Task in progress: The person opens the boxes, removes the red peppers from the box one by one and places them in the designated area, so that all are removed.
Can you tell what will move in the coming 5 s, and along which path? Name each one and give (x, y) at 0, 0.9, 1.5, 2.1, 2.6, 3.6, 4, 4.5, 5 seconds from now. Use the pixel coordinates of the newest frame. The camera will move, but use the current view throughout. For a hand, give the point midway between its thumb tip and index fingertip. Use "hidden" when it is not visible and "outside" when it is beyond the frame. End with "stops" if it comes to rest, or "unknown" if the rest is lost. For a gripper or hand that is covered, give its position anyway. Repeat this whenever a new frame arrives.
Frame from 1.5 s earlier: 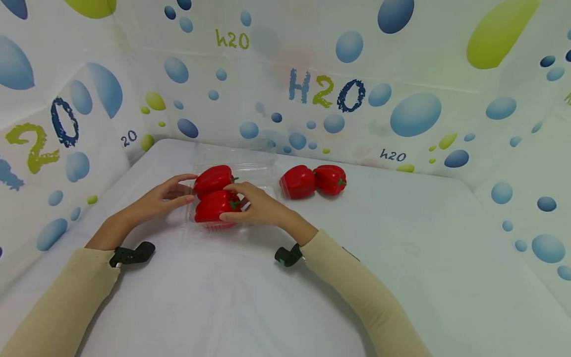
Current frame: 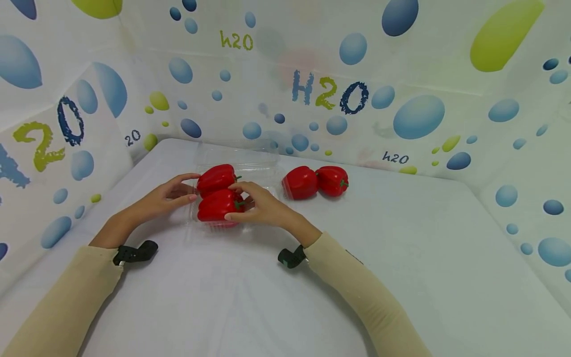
red bell pepper: (219, 206) (220, 204) (221, 201) (221, 199) (220, 199) (223, 199) (227, 199) (230, 198) (234, 198)
right hand: (222, 203) (224, 201) (227, 198) (230, 194) (229, 193) (232, 193) (236, 194) (240, 194) (245, 194)

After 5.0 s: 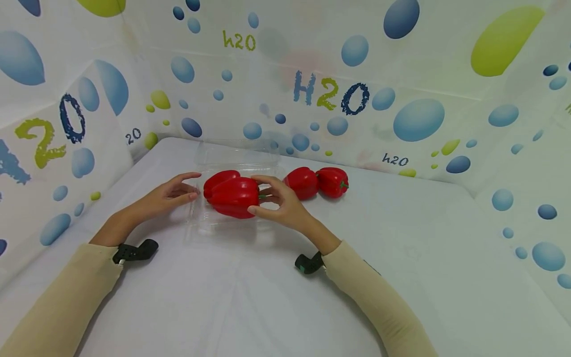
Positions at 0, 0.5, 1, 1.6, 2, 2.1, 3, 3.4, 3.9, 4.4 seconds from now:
red bell pepper: (235, 197) (241, 198) (250, 196) (258, 196) (267, 195) (268, 195) (281, 196) (290, 198) (299, 198) (306, 199)
right hand: (245, 194) (251, 194) (260, 193) (267, 192) (274, 191) (276, 191) (289, 193) (297, 194) (306, 194) (314, 195)

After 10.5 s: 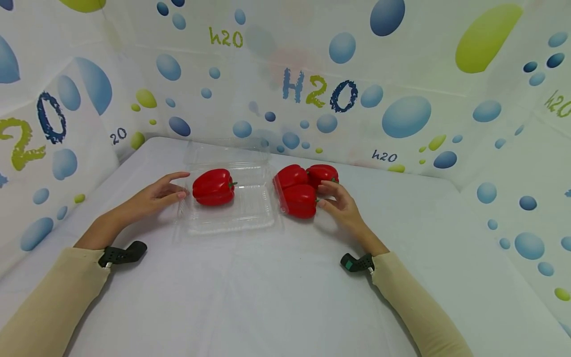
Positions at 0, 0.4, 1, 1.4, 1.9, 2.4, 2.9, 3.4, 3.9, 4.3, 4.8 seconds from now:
right hand: (314, 193) (316, 190) (318, 185) (312, 186) (298, 190) (283, 191) (268, 191) (256, 190) (245, 190) (239, 189) (234, 186)

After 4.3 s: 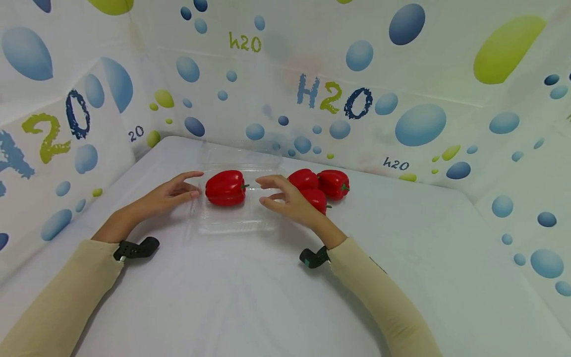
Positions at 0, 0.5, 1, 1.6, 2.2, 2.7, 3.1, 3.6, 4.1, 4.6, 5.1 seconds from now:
right hand: (252, 190) (247, 187) (239, 186) (232, 184) (225, 186) (226, 191) (228, 191) (227, 192) (227, 192) stops

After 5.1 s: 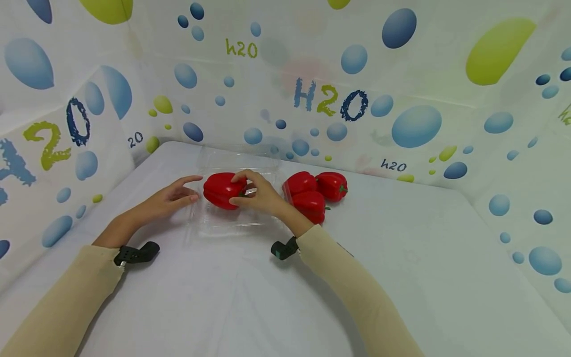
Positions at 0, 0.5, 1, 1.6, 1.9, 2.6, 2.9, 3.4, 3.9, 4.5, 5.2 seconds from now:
red bell pepper: (225, 190) (224, 191) (229, 195) (237, 196) (242, 196) (245, 194) (250, 193) (255, 192) (266, 191) (280, 190) (297, 188)
right hand: (225, 191) (226, 192) (232, 195) (241, 197) (245, 198) (252, 197) (257, 198) (263, 195) (275, 194) (288, 194) (304, 193)

